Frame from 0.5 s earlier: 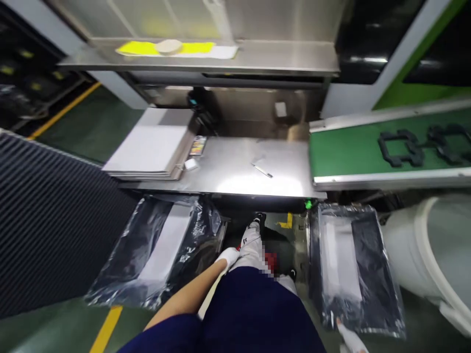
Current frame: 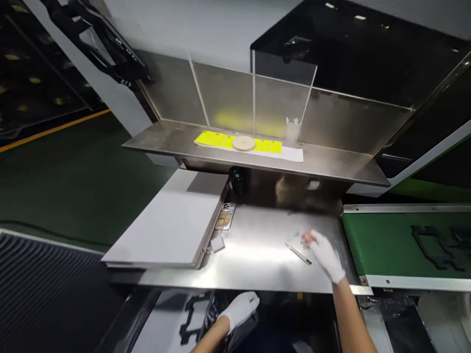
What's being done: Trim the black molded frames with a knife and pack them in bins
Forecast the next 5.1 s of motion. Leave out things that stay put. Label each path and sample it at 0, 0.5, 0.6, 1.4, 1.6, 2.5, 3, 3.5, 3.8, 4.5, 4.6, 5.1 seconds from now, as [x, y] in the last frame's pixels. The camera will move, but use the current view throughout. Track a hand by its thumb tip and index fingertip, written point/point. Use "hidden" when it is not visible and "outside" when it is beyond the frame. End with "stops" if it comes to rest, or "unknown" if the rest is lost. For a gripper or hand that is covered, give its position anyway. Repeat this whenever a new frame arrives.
round beige disc: [244, 143] [244, 143] [244, 145] [177, 105] [197, 114] [259, 145] stops
long strip of yellow labels: [238, 142] [238, 142] [238, 146] [269, 124] [289, 144] [297, 154] [284, 147] stops
small yellow label: hidden hidden hidden hidden hidden hidden hidden hidden hidden [346, 162] [345, 160] [303, 183]
small yellow label: hidden hidden hidden hidden hidden hidden hidden hidden hidden [363, 164] [364, 163] [319, 186]
left hand: [262, 301]/[258, 309] [243, 170]/[251, 174] [248, 152]/[244, 141] [175, 93]/[175, 95] unknown
right hand: [305, 235]/[302, 242] [261, 145]/[266, 142] [261, 148]/[266, 143] [291, 125]/[293, 132] [318, 147]/[320, 149] [330, 156]/[333, 155] [336, 149]/[335, 151] [332, 152]/[333, 158] [335, 157]/[335, 154] [356, 158]/[356, 162] [356, 158]/[356, 163] [316, 173]/[320, 179]

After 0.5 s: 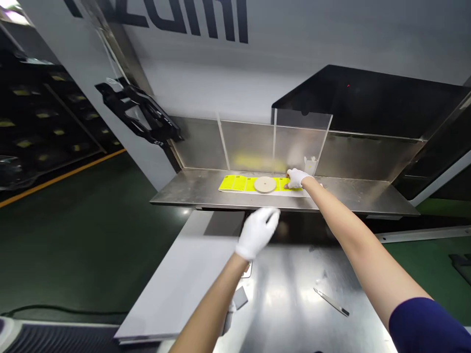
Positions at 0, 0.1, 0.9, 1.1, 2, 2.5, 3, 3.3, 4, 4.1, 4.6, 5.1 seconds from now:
round beige disc: [265, 184] [267, 183] [209, 156] [226, 162] [284, 183] stops
long strip of yellow labels: [259, 184] [260, 183] [296, 166] [316, 182] [323, 188] [310, 184] stops
small yellow label: hidden hidden hidden hidden hidden hidden hidden hidden [378, 198] [378, 196] [342, 226] [321, 256]
small yellow label: hidden hidden hidden hidden hidden hidden hidden hidden [399, 200] [399, 199] [359, 228] [337, 251]
left hand: [276, 215]/[282, 216] [276, 192]/[269, 181] [213, 151]/[209, 148] unknown
right hand: [283, 181]/[286, 177] [283, 184]/[286, 178] [317, 165]/[317, 168] [343, 181]/[344, 182] [353, 186]/[355, 185] [359, 180]/[357, 181] [355, 183]/[357, 189] [358, 187]/[358, 184] [389, 194]/[389, 197] [389, 194]/[389, 198] [353, 214]/[358, 219] [335, 252]/[339, 251]

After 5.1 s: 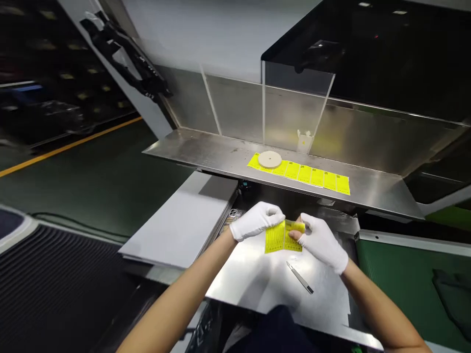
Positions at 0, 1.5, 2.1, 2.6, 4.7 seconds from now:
small yellow label: [274, 237] hidden outside outside outside
small yellow label: [294, 236] outside outside outside hidden
right hand: [292, 237]/[297, 238] outside outside outside outside

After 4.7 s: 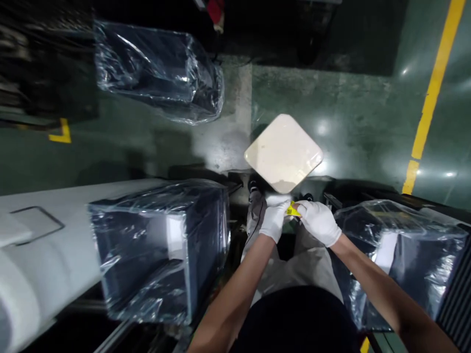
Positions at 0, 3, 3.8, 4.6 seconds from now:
small yellow label: [293, 209] [166, 212] [173, 217] [176, 209]
clear plastic bin liner: [162, 250] [111, 244] [123, 245] [123, 245]
left hand: [292, 198]/[294, 207] [144, 208]/[152, 221] [176, 211]/[178, 211] [180, 202]/[180, 206]
right hand: [298, 213]/[294, 208] [164, 215]/[183, 215] [179, 217]/[179, 219] [164, 214]/[177, 211]

